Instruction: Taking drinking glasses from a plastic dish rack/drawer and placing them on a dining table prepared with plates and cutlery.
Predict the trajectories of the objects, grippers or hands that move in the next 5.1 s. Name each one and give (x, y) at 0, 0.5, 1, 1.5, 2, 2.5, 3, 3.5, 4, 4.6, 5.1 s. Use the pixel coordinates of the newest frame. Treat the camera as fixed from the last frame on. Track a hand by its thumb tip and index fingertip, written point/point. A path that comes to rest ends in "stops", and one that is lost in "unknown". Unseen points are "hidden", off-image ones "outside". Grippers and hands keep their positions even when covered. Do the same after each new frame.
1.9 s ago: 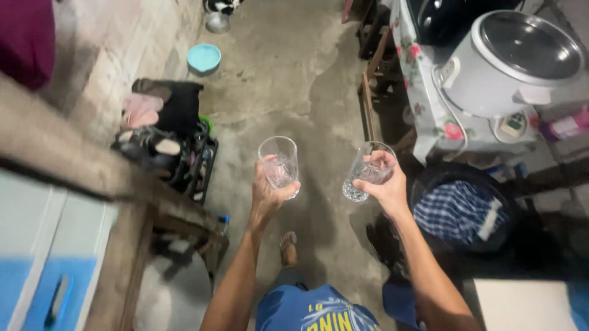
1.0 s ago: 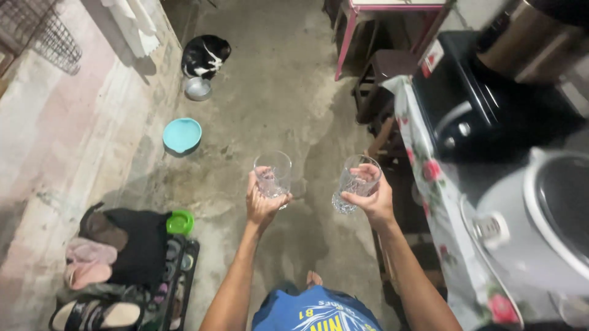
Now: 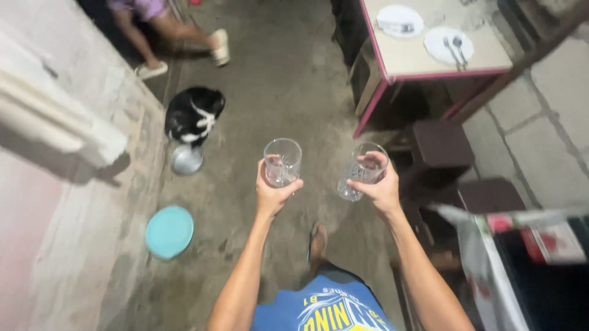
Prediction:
clear cut-pattern drinking glass: (283, 163) (280, 42) outside outside outside outside outside outside outside stops
clear cut-pattern drinking glass: (363, 171) (341, 53) outside outside outside outside outside outside outside outside outside
left hand: (301, 182)/(278, 158) (296, 58)/(276, 48) outside outside outside outside outside outside outside outside outside
right hand: (349, 184)/(366, 154) (333, 60)/(345, 40) outside outside outside outside outside outside outside outside outside

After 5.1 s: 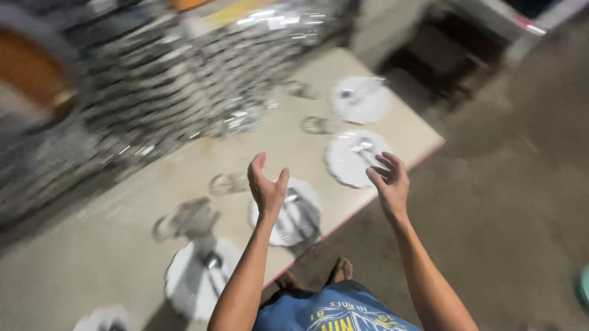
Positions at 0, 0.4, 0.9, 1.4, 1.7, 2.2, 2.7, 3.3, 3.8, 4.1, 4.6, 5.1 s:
left hand: (285, 170)/(261, 154) (449, 178)/(435, 154) (545, 146)/(540, 123) outside outside outside outside outside outside outside outside outside
right hand: (369, 170)/(384, 153) (533, 222)/(553, 217) outside outside outside outside outside outside outside outside outside outside

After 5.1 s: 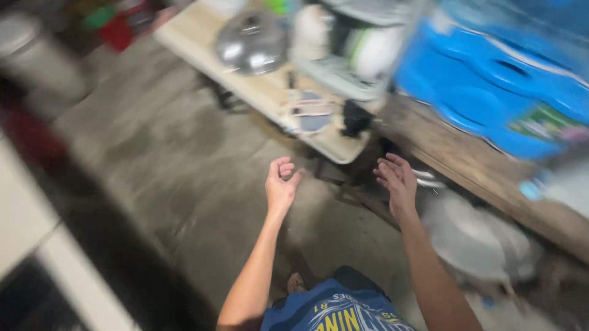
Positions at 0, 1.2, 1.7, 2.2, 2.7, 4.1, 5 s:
blue-fronted plastic drawer: (479, 115) (479, 115) (454, 121) (440, 140) (432, 143) (453, 127) (454, 117)
tall clear etched glass: hidden hidden hidden (531, 100) (531, 100) (547, 124) (528, 124)
left hand: (302, 171)/(287, 160) (414, 109)/(409, 97) (419, 96)/(413, 86) (402, 116)/(389, 108) (485, 107)/(485, 98) (546, 139)/(534, 118) (522, 105)/(549, 56)
right hand: (384, 165)/(388, 154) (487, 133)/(472, 130) (478, 130)/(467, 127) (453, 160)/(443, 156) (442, 164)/(436, 160) (448, 160)/(442, 154) (450, 162)/(444, 159)

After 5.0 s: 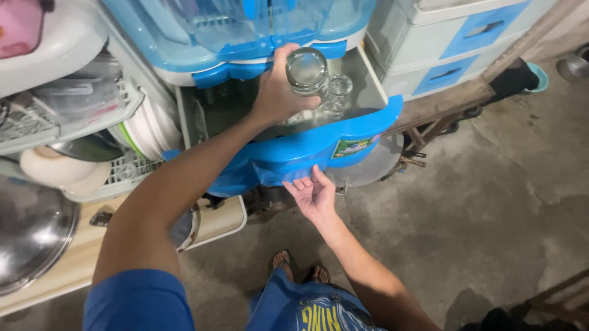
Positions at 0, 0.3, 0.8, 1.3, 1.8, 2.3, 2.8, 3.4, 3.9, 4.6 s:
blue-fronted plastic drawer: (290, 154) (288, 153) (289, 160) (289, 160) (289, 160) (289, 160) (289, 160) (294, 147) (271, 95) (290, 91)
wide floral-print glass: (306, 72) (263, 87) (265, 97) (349, 152) (351, 159) (349, 158) (351, 160) (346, 153) (325, 99) (493, 167)
tall clear etched glass: (334, 97) (334, 97) (334, 97) (334, 97) (334, 97) (329, 89) (266, 163) (252, 169) (244, 118) (402, 134)
left hand: (318, 98)/(295, 48) (280, 109)/(254, 62) (285, 120)/(251, 71) (339, 179)/(350, 176) (338, 94)/(338, 64) (340, 107)/(336, 69) (283, 193)/(242, 190) (280, 181)/(246, 159) (269, 130)/(241, 108) (414, 160)/(400, 127)
right hand: (317, 165)/(311, 168) (316, 166)/(306, 167) (322, 166)/(318, 176) (374, 152)/(325, 144) (370, 170)/(338, 139) (363, 175)/(342, 139) (363, 181)/(342, 142) (342, 178)/(342, 134) (319, 122)/(327, 83) (468, 178)/(499, 157)

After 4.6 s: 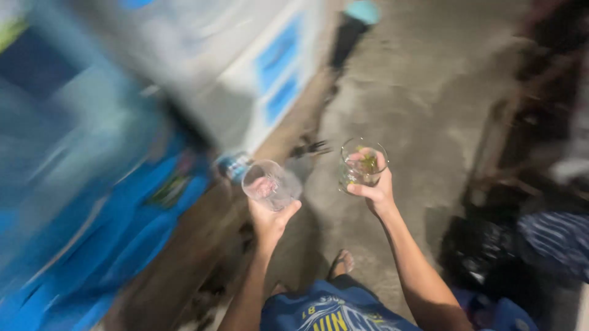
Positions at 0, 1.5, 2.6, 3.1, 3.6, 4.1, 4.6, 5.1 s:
wide floral-print glass: (362, 165) outside outside outside outside outside outside outside
tall clear etched glass: (271, 185) outside outside outside outside outside outside outside
left hand: (297, 202)/(265, 180) outside outside outside outside outside outside outside
right hand: (349, 189)/(361, 151) (534, 1)/outside outside outside outside outside outside outside

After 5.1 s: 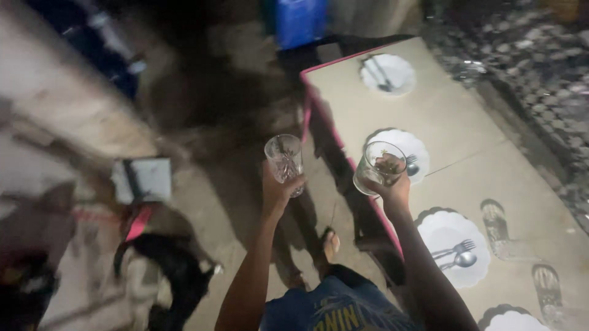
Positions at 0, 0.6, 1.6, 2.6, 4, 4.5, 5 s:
wide floral-print glass: (379, 168) (459, 123) (463, 141) (460, 136) stops
tall clear etched glass: (285, 163) (403, 72) (422, 91) (427, 87) stops
left hand: (305, 175)/(283, 154) (407, 94)/(402, 74) (423, 106)/(420, 89) (420, 111)/(416, 99) (470, 84)/(484, 59) (466, 85)/(481, 60) (466, 84)/(479, 59)
right hand: (365, 182)/(383, 157) (437, 126)/(468, 123) (445, 136)/(470, 151) (461, 149)/(494, 164) (496, 124)/(534, 135) stops

